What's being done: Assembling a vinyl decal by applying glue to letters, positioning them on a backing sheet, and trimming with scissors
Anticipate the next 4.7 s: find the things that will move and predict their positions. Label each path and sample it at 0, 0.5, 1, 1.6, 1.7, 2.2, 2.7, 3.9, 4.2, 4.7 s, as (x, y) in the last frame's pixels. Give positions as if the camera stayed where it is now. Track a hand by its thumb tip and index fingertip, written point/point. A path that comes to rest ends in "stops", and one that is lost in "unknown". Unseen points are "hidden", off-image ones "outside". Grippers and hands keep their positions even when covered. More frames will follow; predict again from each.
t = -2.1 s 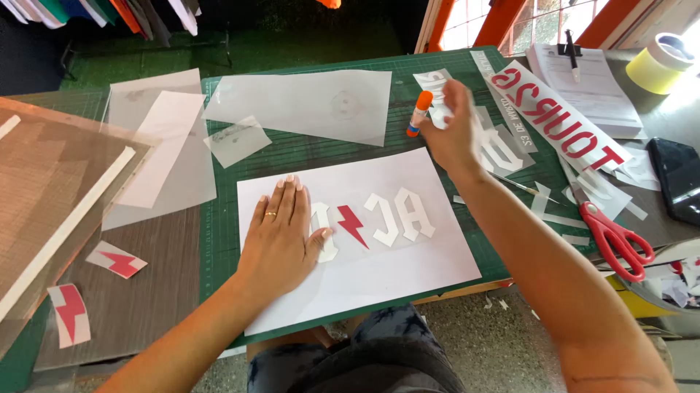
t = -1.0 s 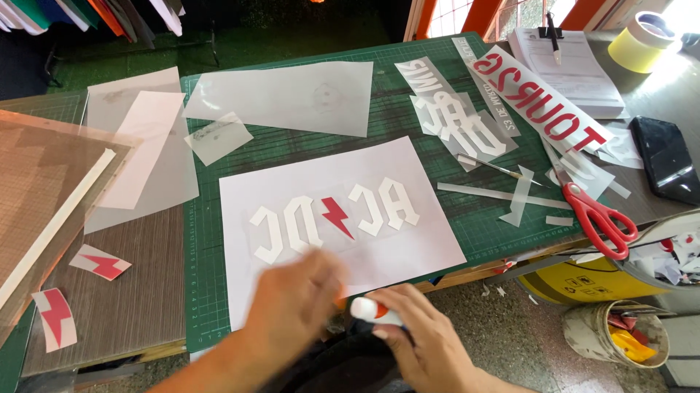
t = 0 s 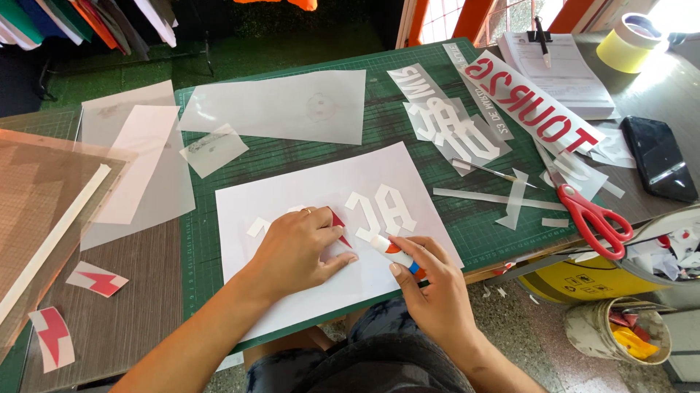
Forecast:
glue stick: (398, 255) (398, 256) (400, 257) (395, 257) (385, 264) (366, 260) (362, 255) (381, 239) (363, 247) (365, 289)
left hand: (354, 258)/(336, 243) (352, 248)/(332, 246) (347, 250)/(328, 251) (347, 243)/(326, 251) (347, 242)/(324, 249) (335, 240)/(315, 256) (321, 252)/(339, 237) (318, 254)/(339, 238) (319, 255)/(337, 236) (250, 250)/(272, 255)
right hand: (393, 264)/(389, 236) (395, 265)/(391, 237) (396, 264)/(392, 237) (391, 266)/(387, 237) (382, 271)/(379, 248) (360, 264)/(360, 246) (359, 259)/(357, 242) (385, 240)/(369, 245) (369, 258)/(357, 251) (362, 304)/(364, 275)

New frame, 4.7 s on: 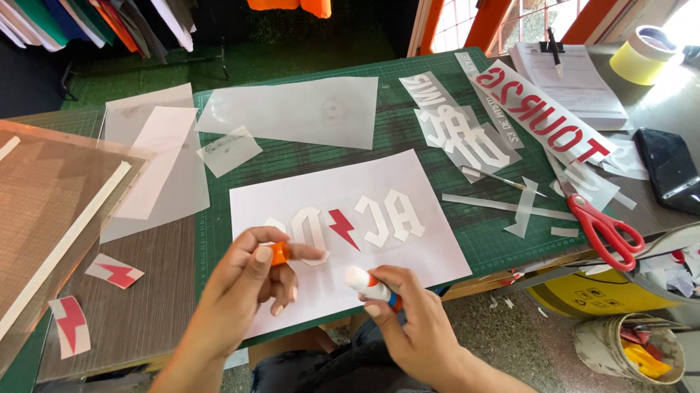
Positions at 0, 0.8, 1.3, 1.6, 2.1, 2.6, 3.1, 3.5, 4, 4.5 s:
glue stick: (374, 288) (365, 309) (479, 128) (405, 125) stops
orange glue stick cap: (276, 253) (342, 299) (488, 99) (410, 111) stops
left hand: (265, 245)/(285, 251) (341, 300)/(341, 281) (321, 243)/(325, 214) (321, 239)/(322, 211) (281, 285)/(253, 214) (272, 302)/(256, 218) stops
right hand: (371, 302)/(374, 275) (362, 316)/(363, 304) (475, 127)/(472, 122) (398, 138)/(407, 124) (395, 137)/(403, 132) (432, 176)/(415, 162) (425, 159)/(414, 158) (413, 157)/(407, 159) (425, 177)/(414, 165) (415, 178)/(418, 178)

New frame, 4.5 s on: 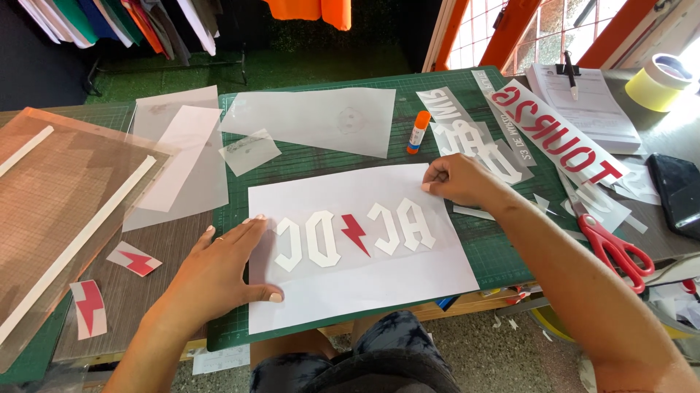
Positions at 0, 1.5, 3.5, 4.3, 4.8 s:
white AC/DC decal with red bolt on clear film: (353, 234) (350, 235) outside outside outside
left hand: (281, 298)/(264, 218) (282, 298)/(264, 216) outside (194, 198)/(169, 177) (173, 211)/(171, 189)
right hand: (425, 188)/(428, 188) (421, 247)/(392, 236) unknown

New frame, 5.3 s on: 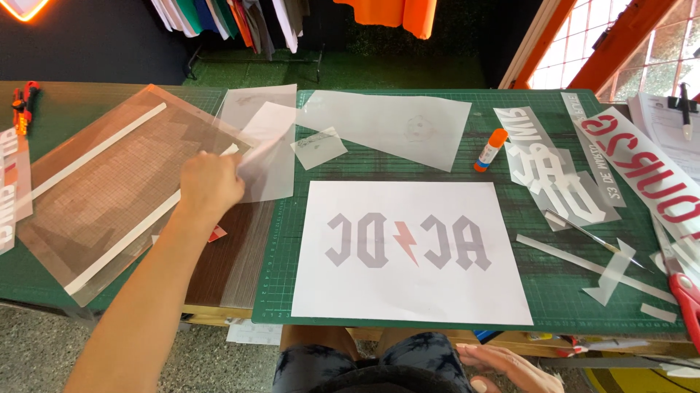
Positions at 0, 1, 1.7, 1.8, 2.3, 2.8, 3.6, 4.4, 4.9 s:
long translucent film strip: (260, 142) (411, 239) (409, 239) (410, 238) (414, 242) (416, 239) (419, 237) (436, 239) (440, 239)
left hand: (230, 179)/(232, 173) (337, 264)/(336, 230) (326, 264)/(338, 243) (320, 265)/(340, 255) (319, 267)/(338, 257) (323, 269)/(341, 260) (325, 270)/(342, 260) (314, 266)/(334, 252) (290, 210)/(306, 185)
right hand: (474, 376)/(463, 343) (460, 246)/(486, 202) (459, 243)/(490, 205) (456, 247)/(490, 205) (471, 251)/(497, 218) (481, 248)/(490, 230) (478, 254)/(485, 236) (477, 251)/(478, 245) (613, 301)/(617, 295)

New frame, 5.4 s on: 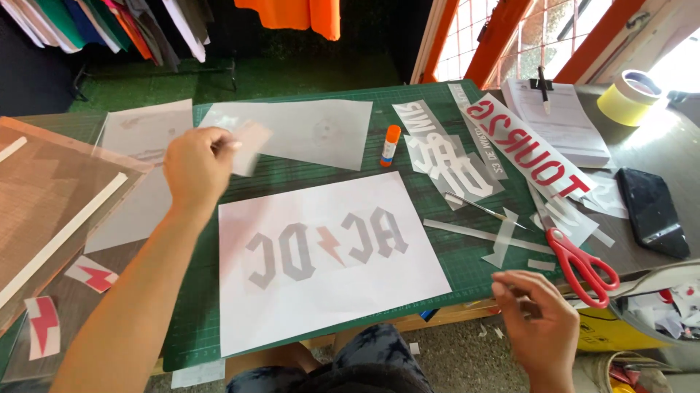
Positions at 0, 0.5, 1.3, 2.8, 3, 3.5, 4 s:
glue stick: (388, 150) (388, 150) (388, 150) (388, 150) (388, 150) (388, 150) (386, 357)
orange glue stick cap: (393, 133) (393, 133) (393, 133) (393, 133) (393, 133) (393, 133) (354, 357)
white paper with printed AC/DC template: (327, 254) (327, 256) (301, 260) stops
small translucent film piece: (238, 142) (443, 258) (411, 267) (406, 250) (407, 250) (414, 252) (414, 252)
left hand: (235, 145)/(234, 144) (370, 358)/(356, 293) (315, 314)/(310, 269) (312, 314)/(300, 270) (312, 316)/(301, 272) (312, 316)/(300, 265) outside/(348, 326)
right hand: (497, 285)/(496, 278) (456, 243)/(445, 217) (419, 250)/(401, 245) (416, 228)/(402, 227) (413, 225)/(397, 220) (393, 158)/(408, 121) (375, 381)/(372, 337)

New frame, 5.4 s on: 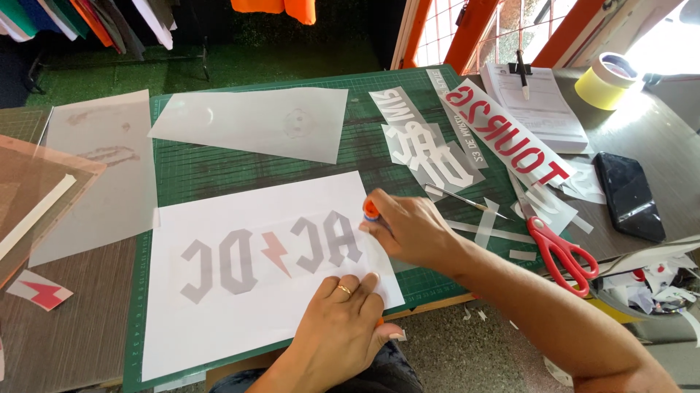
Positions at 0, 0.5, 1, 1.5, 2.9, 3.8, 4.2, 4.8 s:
glue stick: (372, 211) (446, 234) (407, 241) (408, 195) (389, 217) (374, 232) (354, 275) (366, 279)
orange glue stick cap: (380, 323) (328, 330) (318, 241) (296, 223) (308, 237) (313, 239) (316, 236) (299, 256)
small translucent film piece: (388, 257) (388, 257) (388, 257) (360, 196) (351, 236) stops
left hand: (405, 329)/(373, 306) (348, 351)/(330, 273) (340, 261)/(317, 227) (311, 225)/(302, 220) (323, 242)/(310, 241) (325, 241)/(312, 241) (323, 240)/(314, 237) (292, 235)/(296, 277)
right hand: (362, 224)/(376, 214) (433, 248)/(441, 249) (390, 268)/(412, 243) (377, 211)/(399, 209) (363, 250)/(374, 231) (358, 247)/(365, 224) (332, 282)/(339, 265) (354, 299)/(364, 272)

